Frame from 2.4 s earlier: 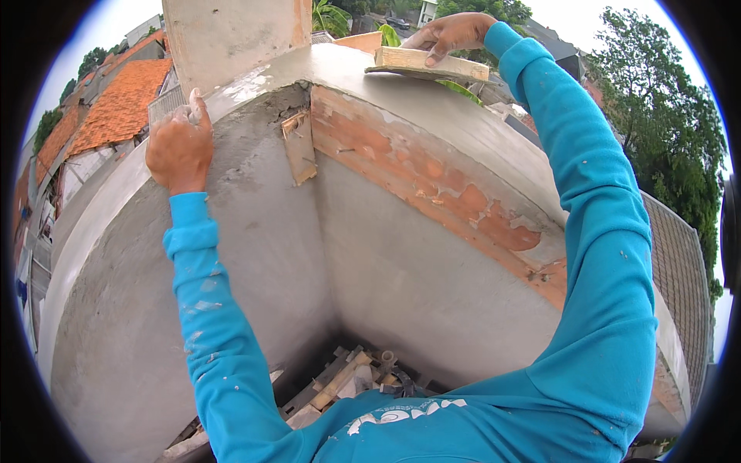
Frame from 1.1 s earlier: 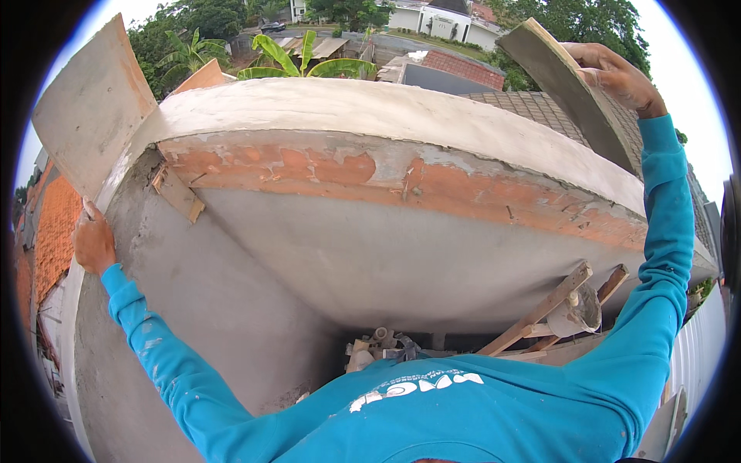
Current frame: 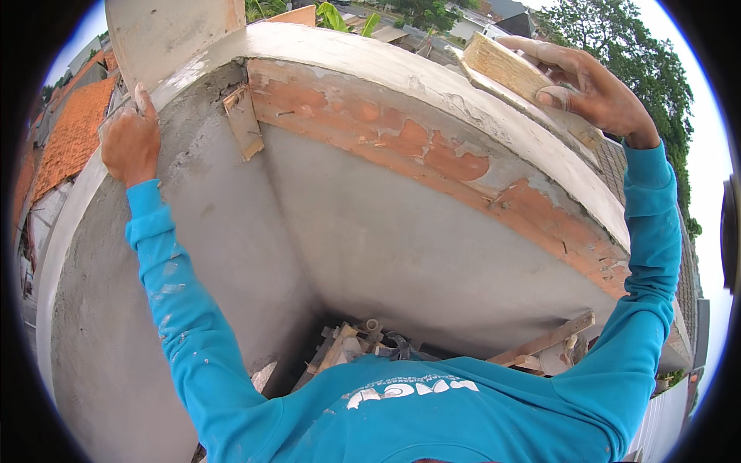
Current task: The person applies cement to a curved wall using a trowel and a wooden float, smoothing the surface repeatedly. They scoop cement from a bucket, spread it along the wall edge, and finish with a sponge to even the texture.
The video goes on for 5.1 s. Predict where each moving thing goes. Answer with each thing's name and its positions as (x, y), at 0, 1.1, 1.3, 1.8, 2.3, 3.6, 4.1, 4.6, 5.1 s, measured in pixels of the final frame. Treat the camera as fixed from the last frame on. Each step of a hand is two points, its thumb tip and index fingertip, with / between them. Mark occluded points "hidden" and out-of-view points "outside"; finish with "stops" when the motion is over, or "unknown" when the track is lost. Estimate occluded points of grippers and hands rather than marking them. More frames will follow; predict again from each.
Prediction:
wooden plastering float: (527, 90) (393, 65) (473, 105) (630, 226) (615, 240) (256, 20) (267, 23) (302, 26) (383, 40)
left hand: (145, 89)/(133, 115) (144, 89)/(131, 110) (141, 92)/(126, 108) (213, 245)/(202, 224) (492, 293)/(497, 272) (261, 7)/(240, 17) (281, 15)/(243, 17) (313, 20)/(275, 21) (386, 37)/(358, 22)
right hand: (537, 109)/(504, 47) (413, 46)/(368, 39) (492, 97)/(450, 79) (646, 227)/(637, 196) (633, 260)/(631, 240) (443, 342)/(441, 334) (436, 345)/(433, 338) (444, 345)/(439, 338) (474, 346)/(468, 340)

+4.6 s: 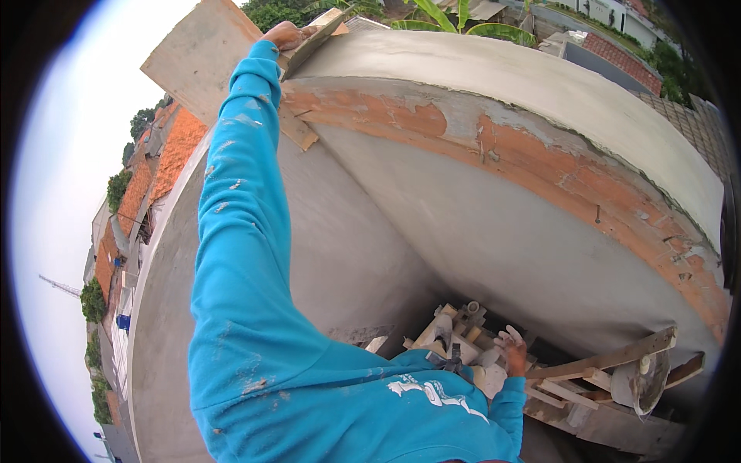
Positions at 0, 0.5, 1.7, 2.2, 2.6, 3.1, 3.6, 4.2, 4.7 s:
wooden plastering float: (315, 39) (368, 28) hidden (669, 338) (589, 331) (591, 328) (617, 356) (642, 371) (652, 355)
metal trowel with wooden handle: (644, 372) (644, 372) (644, 372) (644, 372) (644, 372) (651, 371) (658, 412) (625, 422) (597, 458)
left hand: (317, 33)/(294, 43) (364, 26)/(341, 23) unknown
right hand: (507, 334)/(508, 327) (541, 344)/(541, 335) (551, 337)/(550, 324) (557, 379)/(562, 367) (615, 392)/(629, 388) (645, 368)/(651, 362) (653, 428)/(660, 426) (599, 441)/(606, 441) outside

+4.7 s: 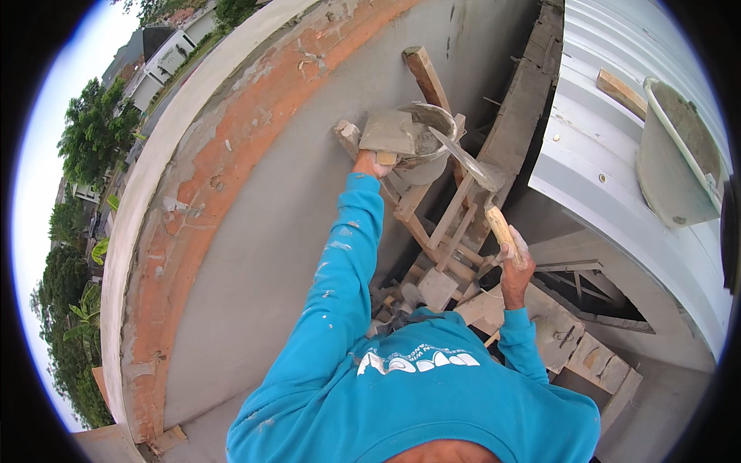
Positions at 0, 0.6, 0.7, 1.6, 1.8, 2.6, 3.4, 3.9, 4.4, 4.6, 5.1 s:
wooden plastering float: (389, 134) (382, 135) (385, 139) (395, 139) (391, 138) (382, 150) (303, 268) (280, 337) (291, 330) (308, 303) (668, 148)
metal trowel with wooden handle: (489, 199) (454, 200) (453, 189) (446, 181) (436, 178) (449, 129) (430, 144) stops
left hand: (367, 133)/(381, 131) (365, 140)/(375, 138) (366, 141)/(376, 138) (379, 132)/(391, 133) (376, 134)/(388, 134) (389, 162)/(369, 178) (297, 286)/(305, 265) (277, 350)/(279, 325) (281, 348)/(292, 322) (302, 320)/(327, 298) (340, 281)/(364, 276)
right hand: (501, 243)/(507, 227) (482, 232)/(486, 215) (478, 220)/(480, 206) (478, 210)/(476, 195) (467, 206)/(467, 191) (456, 127)/(459, 112) (345, 238)/(338, 226) (292, 302)/(285, 303) (299, 306)/(287, 312) (318, 286)/(298, 285) unknown

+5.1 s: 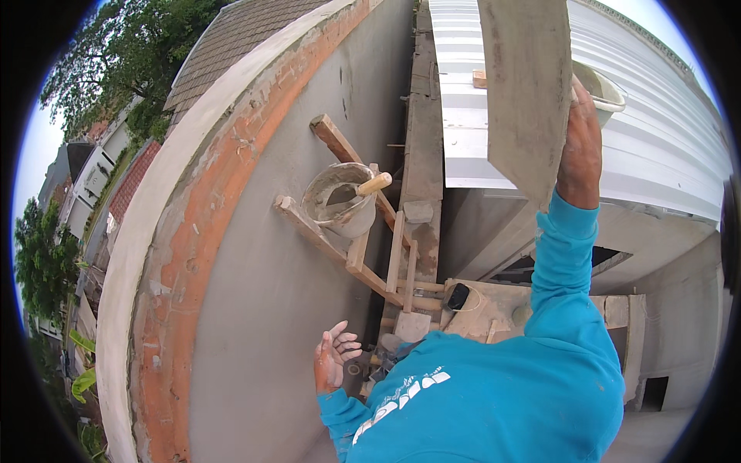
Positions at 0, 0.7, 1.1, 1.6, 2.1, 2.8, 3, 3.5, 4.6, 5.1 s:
wooden plastering float: (527, 93) (560, 77) (584, 80) (552, 85) hidden hidden hidden hidden hidden hidden
left hand: (325, 331)/(345, 323) (315, 343)/(327, 338) (317, 336)/(328, 330) (299, 369)/(306, 360) unknown
right hand: (563, 71)/(538, 57) (576, 95)/(576, 90) (587, 74)/(591, 68) unknown

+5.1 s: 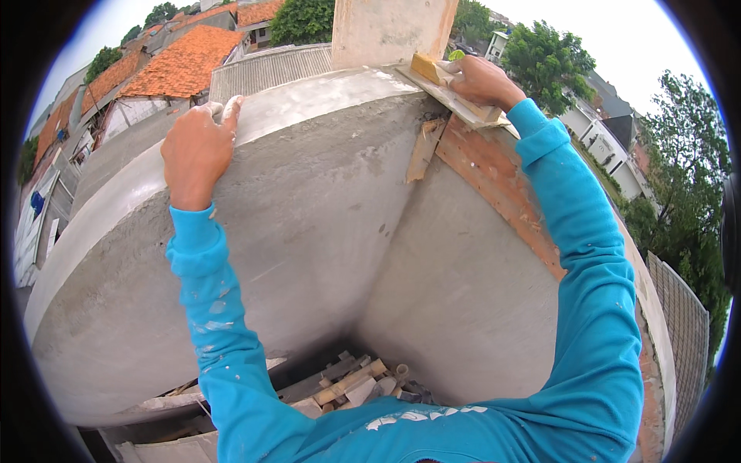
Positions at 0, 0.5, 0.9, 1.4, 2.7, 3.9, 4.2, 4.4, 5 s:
wooden plastering float: (447, 89) (472, 76) (476, 113) (457, 77) (418, 95) (426, 83) (499, 88) (478, 75) (500, 82)
right hand: (457, 85)/(454, 70) (475, 71)/(469, 54) (483, 104)/(479, 84) (456, 74)/(457, 62) (435, 82)/(435, 67) (437, 77)/(439, 67) (497, 80)/(494, 69) (482, 70)/(475, 54) (497, 77)/(498, 68)

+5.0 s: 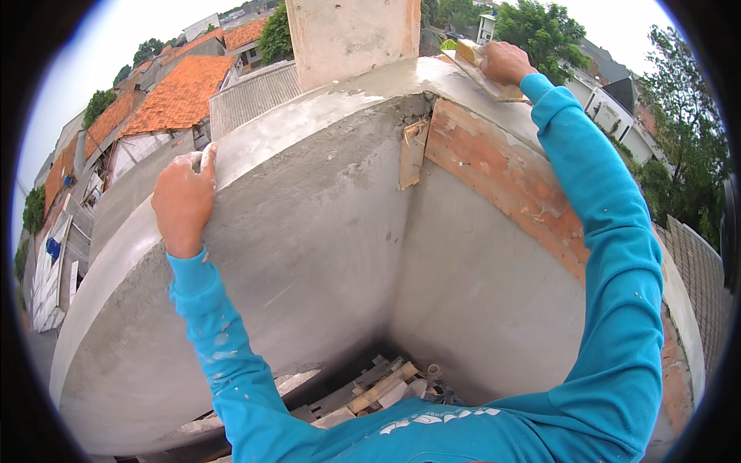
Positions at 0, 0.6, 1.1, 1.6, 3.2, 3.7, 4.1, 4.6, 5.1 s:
wooden plastering float: (482, 69) (462, 64) (481, 79) (403, 89) (438, 73) (565, 111) (444, 69) (503, 78) (401, 72)
right hand: (477, 65)/(478, 55) (454, 57)/(455, 51) (476, 71)/(474, 63) (409, 81)/(402, 62) (449, 69)/(439, 51) (563, 100)/(558, 85) (452, 64)/(441, 48) (505, 68)/(496, 56) (410, 63)/(399, 46)

